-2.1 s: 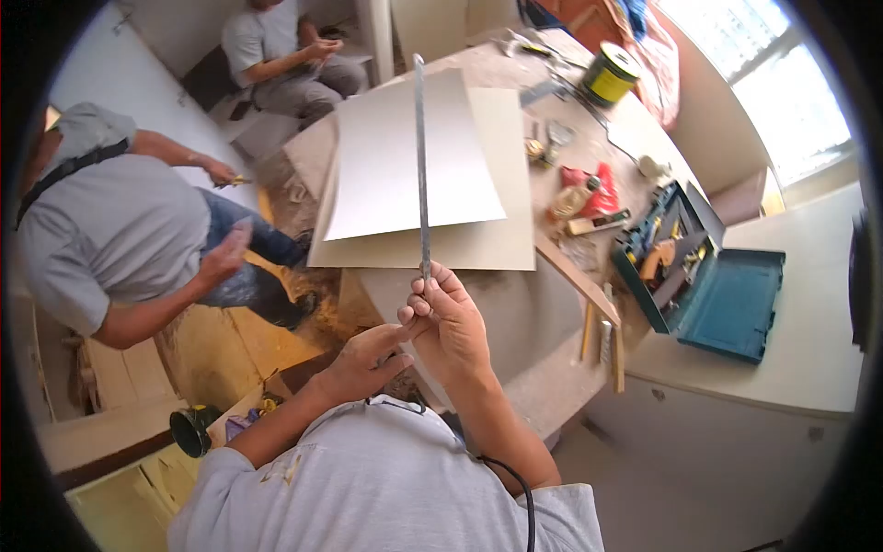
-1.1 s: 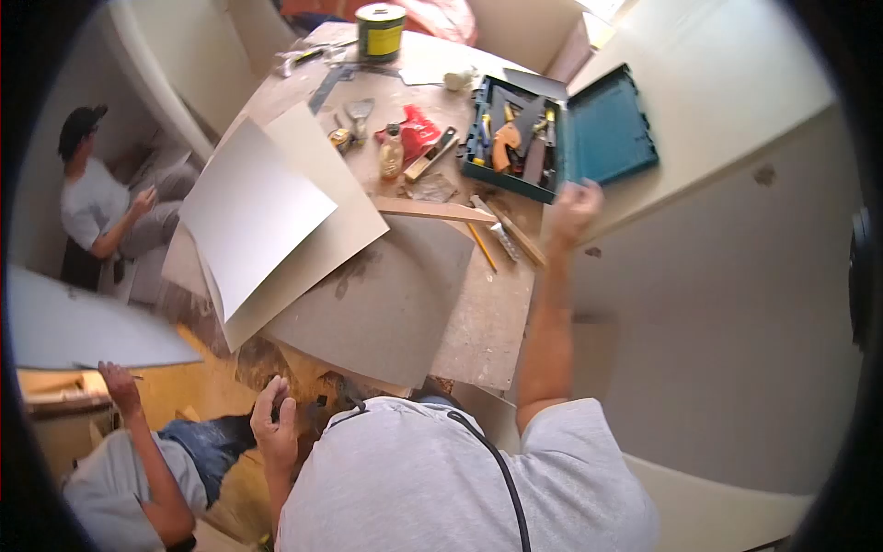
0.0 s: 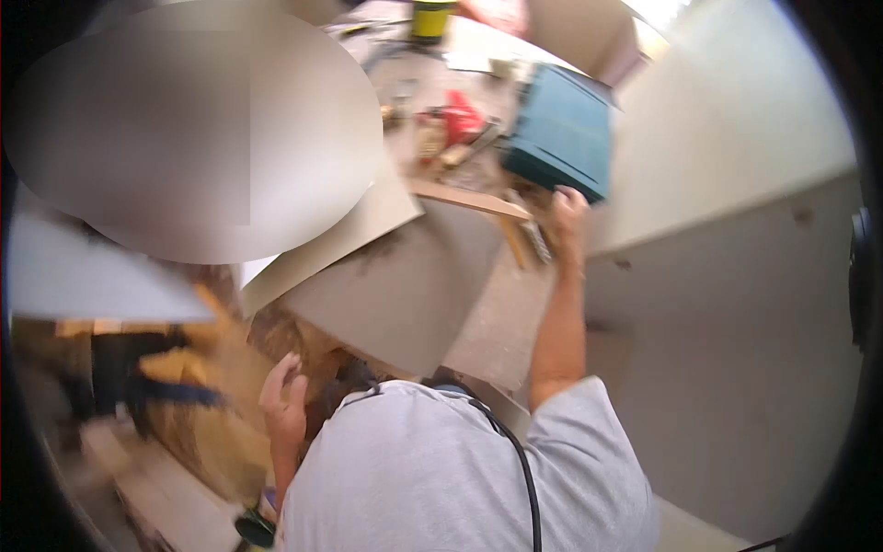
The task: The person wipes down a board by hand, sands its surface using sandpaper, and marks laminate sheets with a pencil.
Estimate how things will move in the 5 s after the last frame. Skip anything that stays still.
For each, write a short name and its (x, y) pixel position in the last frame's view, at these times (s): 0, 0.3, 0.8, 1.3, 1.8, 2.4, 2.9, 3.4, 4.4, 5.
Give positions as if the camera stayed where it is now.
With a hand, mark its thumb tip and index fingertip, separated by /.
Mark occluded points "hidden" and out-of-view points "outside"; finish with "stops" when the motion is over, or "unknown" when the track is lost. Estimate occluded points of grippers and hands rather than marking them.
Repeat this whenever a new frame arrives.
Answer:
stack of white and cream laminate sheets: (324, 235) (324, 235) (271, 194) (286, 198) (245, 196) (503, 76) (557, 138) (549, 138) stops
long wooden strip: (464, 199) (464, 199) (464, 199) (464, 199) (464, 199) (464, 199) (464, 199) (380, 186) (611, 107) (580, 166)
stained gray laminate sheet: (400, 287) (400, 287) (400, 287) (400, 287) (400, 287) (400, 287) (400, 287) (400, 287) (400, 287) (400, 258)
left hand: (300, 375)/(292, 355) (293, 370)/(282, 351) (213, 266)/(209, 274) (239, 247)/(252, 252) (194, 280)/(207, 263) (402, 85)/(408, 68) (506, 107)/(477, 104) (325, 302)/(315, 272) (320, 345)/(286, 319) (314, 312)/(329, 306)
right hand: (563, 191)/(562, 186) (492, 171)/(490, 167) (333, 189)/(340, 197) (340, 245)/(349, 248) (335, 228)/(333, 224) (607, 174)/(597, 155) (584, 195)/(566, 191) (488, 198)/(487, 194) (605, 156)/(613, 163) (327, 320)/(319, 288)

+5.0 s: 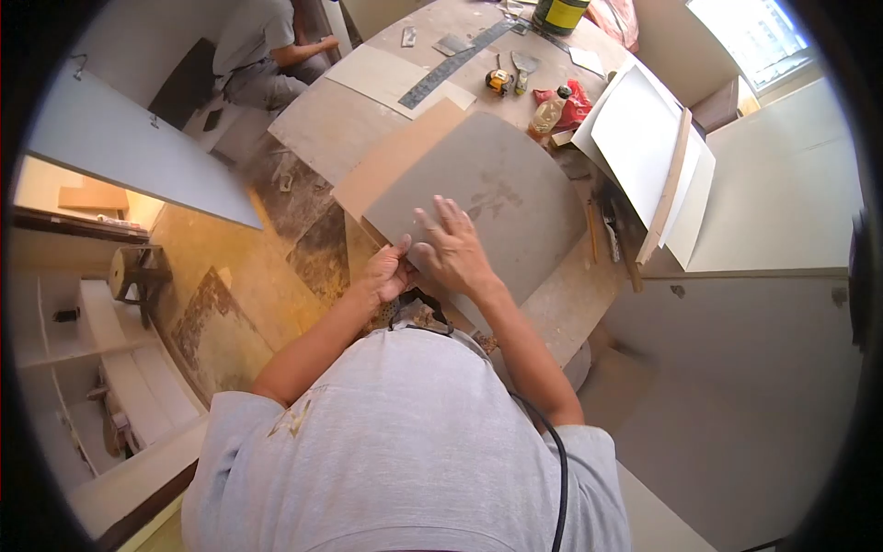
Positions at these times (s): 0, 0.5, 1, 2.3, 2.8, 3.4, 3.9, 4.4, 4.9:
stained gray laminate sheet: (480, 214) (304, 179) (149, 252) (188, 191) (189, 187) (205, 158) (231, 148) (195, 150) (154, 233)
left hand: (406, 228)/(417, 229) (223, 241)/(234, 226) (122, 367)/(121, 358) (118, 299)/(115, 293) (120, 287)/(118, 280) (125, 243)/(120, 229) (127, 217)/(116, 218) (108, 244)/(100, 245) (104, 370)/(99, 360)
right hand: (421, 237)/(424, 205) (567, 167)/(580, 152) (449, 142)/(487, 137) (388, 131)/(404, 107) (396, 150)/(416, 125) (578, 283)/(608, 286) (380, 218)/(399, 186) (505, 221)/(540, 219) (354, 154)/(356, 124)

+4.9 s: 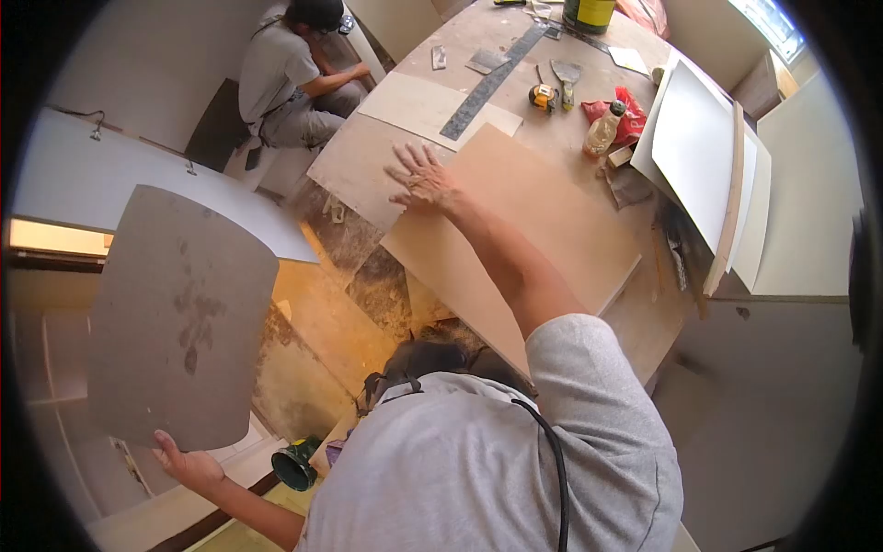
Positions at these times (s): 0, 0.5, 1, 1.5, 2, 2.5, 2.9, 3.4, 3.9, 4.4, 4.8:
stained gray laminate sheet: (182, 317) (193, 237) (209, 189) (265, 173) (515, 239) (513, 252) (519, 254) (518, 257) (515, 247) (506, 245) (532, 249)
left hand: (154, 430)/(149, 416) (143, 332)/(140, 321) (162, 229)/(168, 213) (166, 218)/(174, 202) (410, 245)/(414, 235) (442, 288)/(437, 295) (452, 299)/(459, 267) unknown
right hand: (394, 194)/(392, 161) (429, 191)/(443, 157) (479, 244)/(500, 220) (392, 186)/(399, 164) (633, 227)/(644, 229) (605, 213)/(633, 202) (519, 227)/(548, 206) (555, 244)/(577, 217) (576, 225)/(603, 206) (563, 191)/(578, 174) (430, 62)/(440, 62)

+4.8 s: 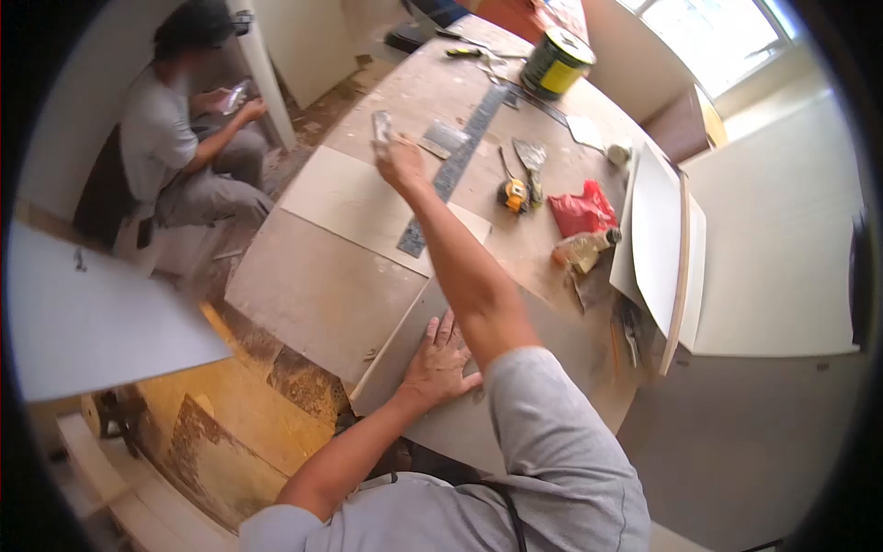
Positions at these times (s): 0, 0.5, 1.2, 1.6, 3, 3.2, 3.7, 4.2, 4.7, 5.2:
left hand: (481, 371)/(474, 325) (472, 367)/(478, 334) (490, 373)/(493, 327) unknown
right hand: (374, 139)/(383, 137) (376, 146)/(384, 142) (631, 373)/(633, 369) (590, 439)/(594, 432) (336, 522)/(332, 519) (307, 512)/(302, 510) (318, 512)/(310, 510) (324, 505)/(319, 504) (364, 515)/(361, 510) (509, 485)/(514, 478)

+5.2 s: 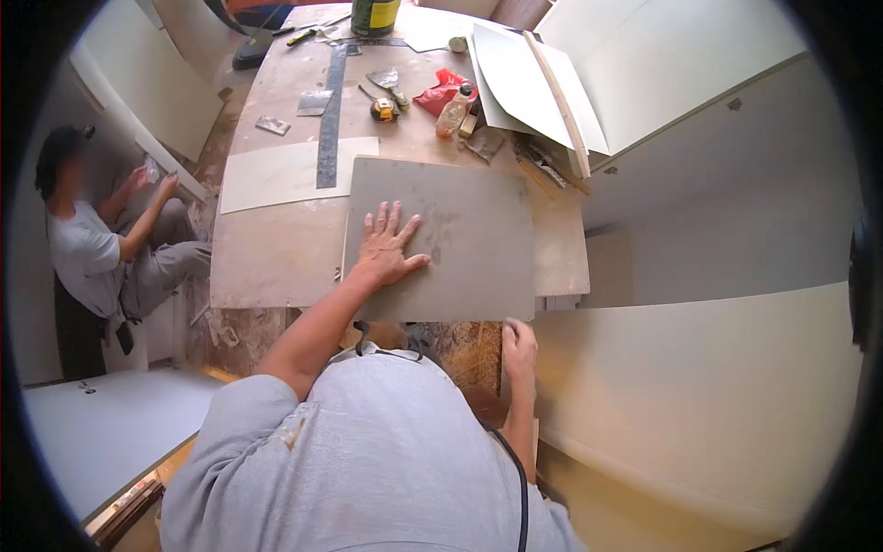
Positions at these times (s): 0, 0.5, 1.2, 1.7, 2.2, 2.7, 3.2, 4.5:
stack of white and cream laminate sheets: (535, 91) (535, 91) (540, 79) (534, 58) (527, 72) (525, 87) stops
left hand: (427, 256)/(415, 212) (422, 244)/(406, 207) (418, 240)/(402, 206) (416, 237)/(401, 204) stops
right hand: (509, 324)/(510, 317) (535, 183)/(548, 165) (539, 114)/(537, 109) (560, 90)/(562, 93) (536, 106)/(538, 102) (521, 129)/(522, 115) (446, 201)/(445, 182) (436, 205)/(435, 190)

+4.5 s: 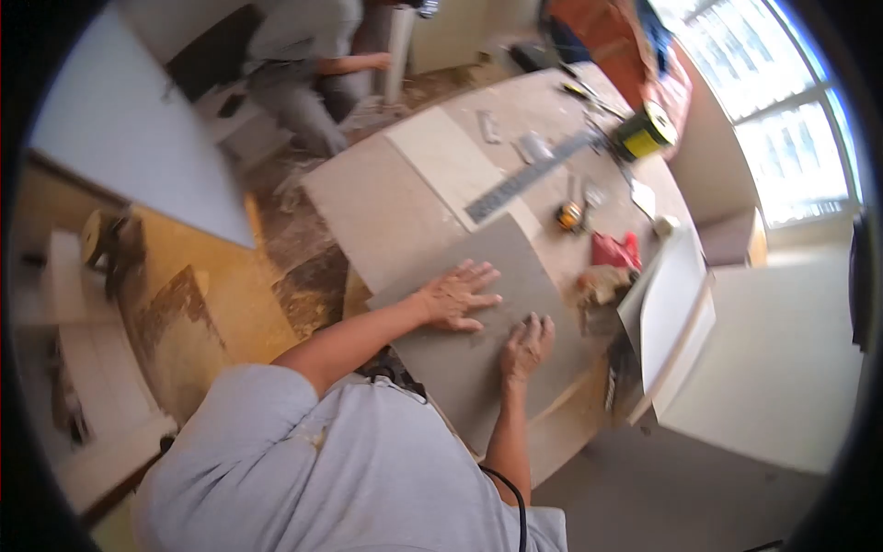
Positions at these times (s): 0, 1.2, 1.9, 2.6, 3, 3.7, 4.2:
folded piece of sandpaper: (488, 127) (488, 127) (489, 128) (409, 106) (386, 257) (470, 338) (473, 367)
left hand: (480, 323)/(497, 291) (474, 324)/(494, 297) (478, 131)/(497, 125) (415, 99)/(421, 98) (388, 251)/(396, 249) (476, 337)/(475, 328) (474, 361)/(474, 353)
right hand: (523, 323)/(534, 312) (520, 305)/(537, 299) (516, 296)/(534, 293) (521, 297)/(539, 294) (518, 300)/(538, 295) (501, 356)/(511, 340) (492, 364)/(491, 349)

